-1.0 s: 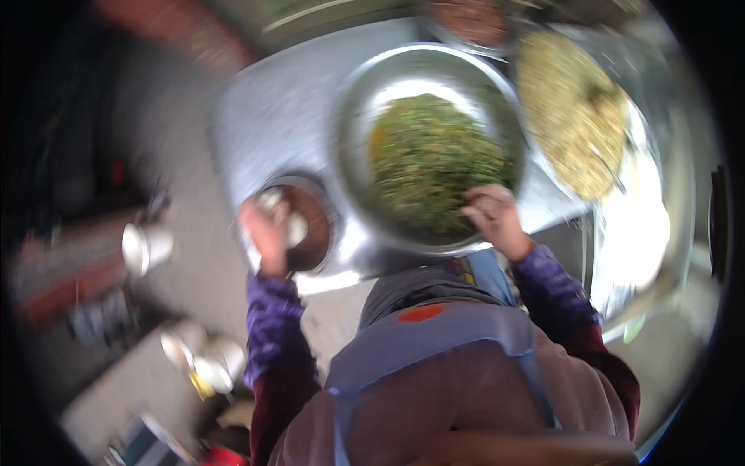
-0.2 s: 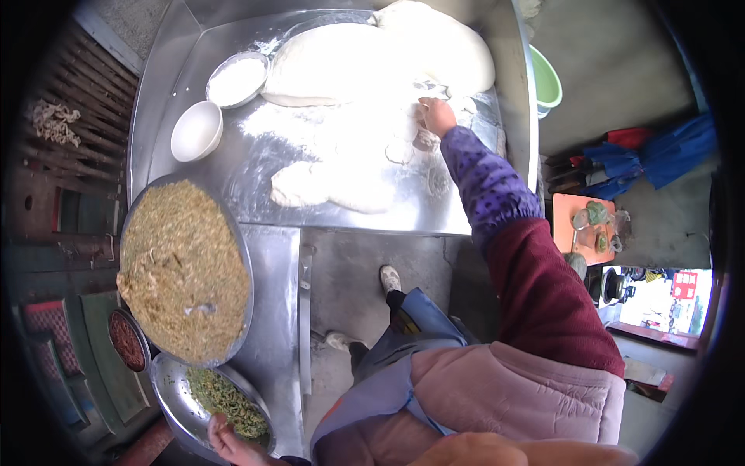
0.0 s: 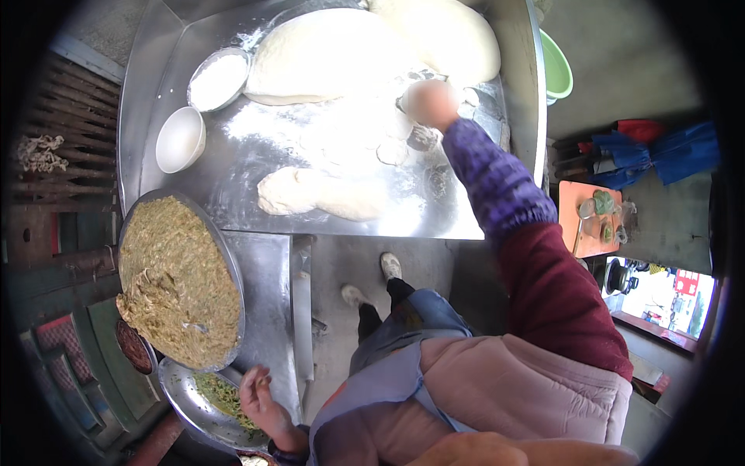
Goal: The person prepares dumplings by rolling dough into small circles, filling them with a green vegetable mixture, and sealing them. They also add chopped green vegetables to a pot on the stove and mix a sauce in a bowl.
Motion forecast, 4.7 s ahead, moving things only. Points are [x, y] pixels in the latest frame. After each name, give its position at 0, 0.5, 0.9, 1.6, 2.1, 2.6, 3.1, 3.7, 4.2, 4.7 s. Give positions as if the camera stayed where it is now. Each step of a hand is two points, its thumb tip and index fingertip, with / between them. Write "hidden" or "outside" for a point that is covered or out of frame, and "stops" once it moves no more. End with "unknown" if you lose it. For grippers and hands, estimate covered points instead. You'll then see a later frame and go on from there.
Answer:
round dough wrapper: [407, 104] [424, 150] [438, 192] [444, 186] [352, 266] [250, 429] [275, 412] [267, 419] [254, 414] [249, 424]
metal spoon: hidden hidden hidden hidden hidden [240, 398] [248, 406] [257, 415] [256, 411] [251, 392]
left hand: [261, 382]/[258, 370] [310, 308]/[311, 295] [315, 314]/[314, 300] [328, 325]/[325, 311] [300, 355]/[300, 331] [259, 433]/[245, 425] [277, 416]/[272, 405] [267, 421]/[256, 406] [235, 416]/[233, 403] [240, 425]/[235, 415]
right hand: [419, 102]/[419, 99] [410, 194]/[420, 151] [416, 157]/[425, 127] [452, 176]/[454, 160] [369, 258]/[370, 253] [248, 400]/[242, 394] [249, 378]/[253, 374] [272, 419]/[263, 414] [276, 407]/[254, 409] [255, 388]/[256, 385]

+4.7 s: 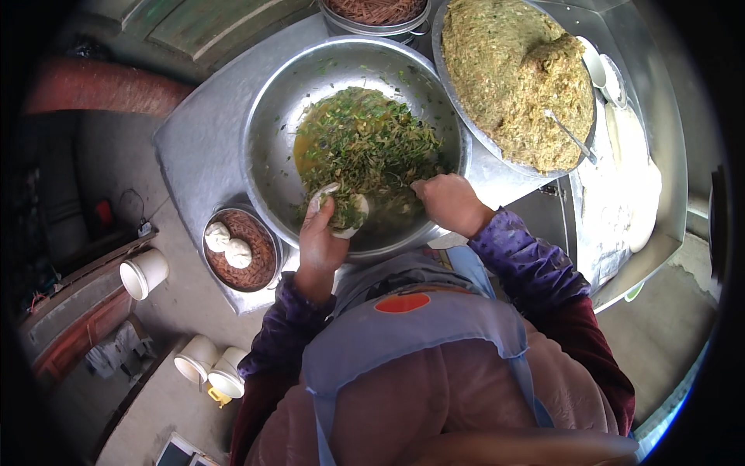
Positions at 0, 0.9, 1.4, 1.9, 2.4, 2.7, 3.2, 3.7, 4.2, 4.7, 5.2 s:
round dough wrapper: [341, 211] [358, 190] [385, 203] [392, 202] [395, 200] [395, 188] [400, 202] [399, 198] [412, 206] [393, 176] [396, 186]
left hand: [328, 199]/[334, 182] [342, 179]/[354, 159] [373, 192]/[383, 174] [384, 190]/[392, 167] [392, 189]/[397, 153] [383, 189]/[394, 160] [387, 201]/[399, 160] [383, 204]/[397, 172] [377, 218]/[388, 163] [389, 175]/[394, 157] [384, 181]/[391, 154]
right hand: [428, 195]/[426, 193] [446, 204]/[436, 186] [410, 191]/[402, 185] [409, 187]/[403, 180] [409, 188]/[403, 181] [412, 181]/[410, 177] [409, 188]/[406, 182] [411, 186]/[414, 183] [432, 197]/[438, 189] [414, 195]/[414, 170] [413, 182]/[409, 167]

